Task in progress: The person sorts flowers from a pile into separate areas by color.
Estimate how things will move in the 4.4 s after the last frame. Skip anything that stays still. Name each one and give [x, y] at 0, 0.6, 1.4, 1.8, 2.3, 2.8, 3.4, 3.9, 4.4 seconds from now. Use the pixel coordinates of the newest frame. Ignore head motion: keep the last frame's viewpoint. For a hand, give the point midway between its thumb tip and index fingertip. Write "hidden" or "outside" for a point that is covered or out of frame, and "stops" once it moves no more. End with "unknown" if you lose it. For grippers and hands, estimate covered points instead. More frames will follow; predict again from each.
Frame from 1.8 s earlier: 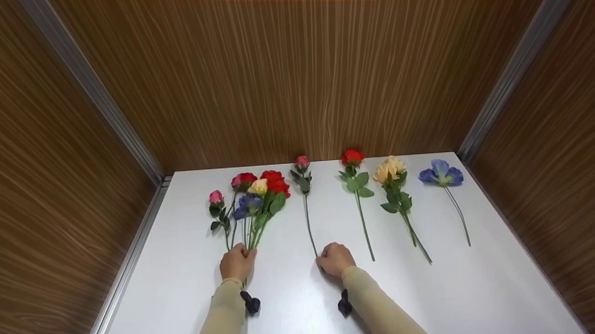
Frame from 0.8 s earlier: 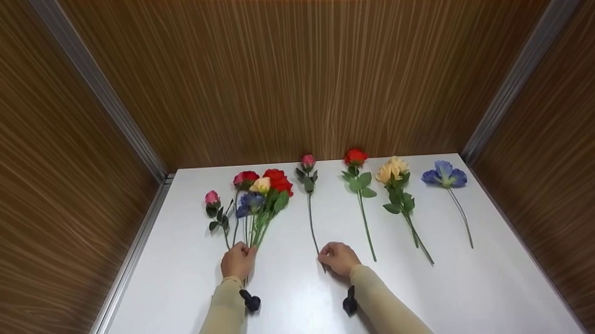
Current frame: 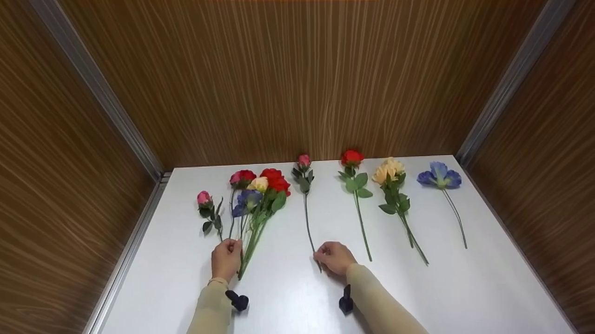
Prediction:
blue flower: [245, 212] [244, 190] [281, 196] [307, 193] [403, 163] [451, 162] [455, 165] [447, 183] [451, 187]
left hand: [245, 241] [253, 227] [314, 241] [299, 246] [233, 252] [237, 254] stops
right hand: [321, 253] [323, 252] [319, 265] [345, 260] [414, 235] [470, 229] [472, 219] [468, 224] [466, 235]

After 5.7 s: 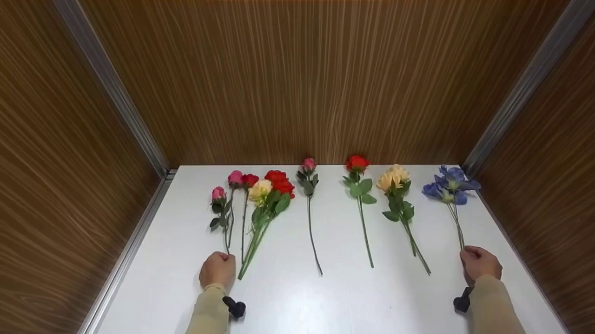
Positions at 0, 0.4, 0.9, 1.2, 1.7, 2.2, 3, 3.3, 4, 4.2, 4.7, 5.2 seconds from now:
pink rose with dark leaves: [222, 219] [221, 219] [219, 219] [222, 217] [283, 200] [311, 200] [322, 193] [318, 197] [318, 207] stops
left hand: [236, 256] [232, 254] [231, 250] [238, 243] [302, 240] [327, 249] [284, 240] [242, 235] [233, 244] [233, 244] [238, 244] [233, 245]
right hand: [468, 247] [467, 248] [475, 245] [462, 243] [360, 252] [323, 276] [327, 252] [323, 246] [321, 250] stops

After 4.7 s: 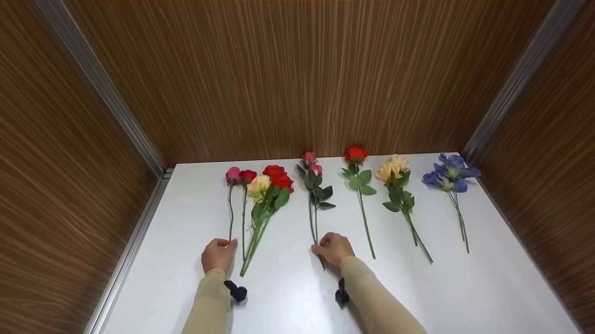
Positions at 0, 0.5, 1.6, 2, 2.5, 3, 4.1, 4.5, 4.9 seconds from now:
pink rose with bare stem: [230, 193] [229, 194] [232, 196] [233, 195] [241, 177] [309, 169] [312, 178] [318, 186] [324, 194]
left hand: [238, 240] [233, 242] [226, 241] [229, 237] [256, 225] [308, 229] [262, 230] [253, 242] [254, 243]
right hand: [322, 244] [322, 244] [322, 244] [323, 244] [324, 235] [316, 217] [329, 229] [332, 232] [329, 238]

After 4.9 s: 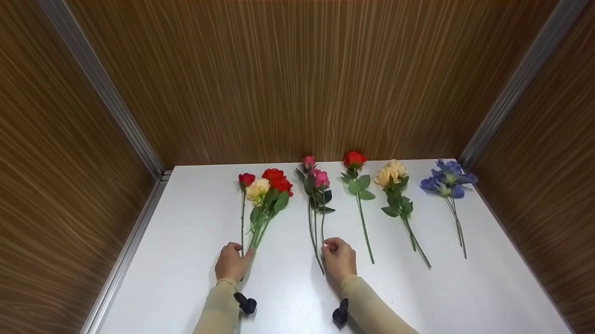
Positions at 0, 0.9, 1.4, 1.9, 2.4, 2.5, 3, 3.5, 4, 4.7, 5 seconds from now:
yellow rose: [257, 212] [257, 212] [257, 212] [257, 212] [257, 212] [257, 212] [257, 212] [255, 213] [252, 203] [271, 185] [266, 200]
left hand: [253, 247] [254, 246] [254, 246] [252, 247] [251, 247] [251, 247] [250, 247] [250, 247] [249, 234] [302, 226] [312, 228]

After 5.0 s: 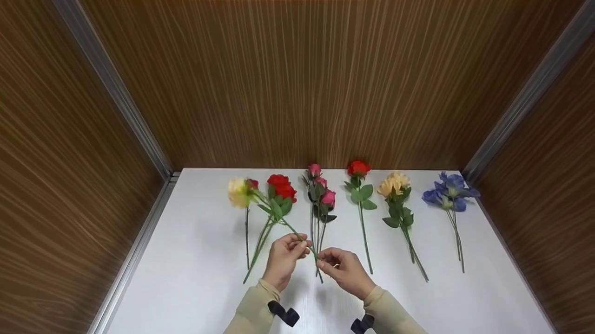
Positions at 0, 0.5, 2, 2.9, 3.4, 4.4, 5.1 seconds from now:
yellow rose: [270, 208] [273, 206] [416, 202] [411, 210] stops
left hand: [313, 238] [316, 242] [259, 252] [255, 253] [254, 252] [251, 253] [246, 253]
right hand: [322, 258] [324, 259] [432, 258] [427, 268] stops

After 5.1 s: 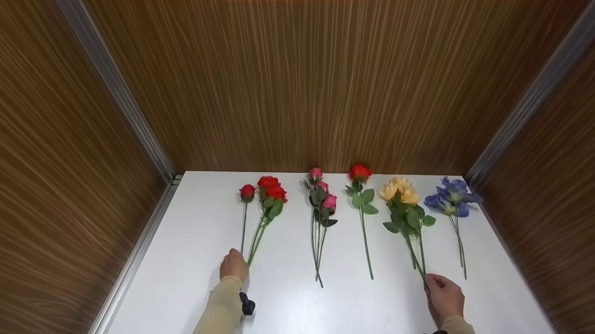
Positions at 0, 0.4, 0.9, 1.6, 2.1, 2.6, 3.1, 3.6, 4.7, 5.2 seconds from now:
small red rose with bare stem: [245, 212] [242, 213] [243, 211] [263, 208] [288, 213] [292, 211] [338, 198] [375, 196] [373, 211] [368, 209]
left hand: [246, 256] [244, 253] [253, 244] [319, 246] [338, 256] [341, 261] [295, 249] [251, 252] [256, 253] [257, 254]
right hand: [432, 273] [431, 273] [426, 264] [362, 267] [347, 275] [347, 273] [375, 259] [388, 249] [377, 260] [377, 260]

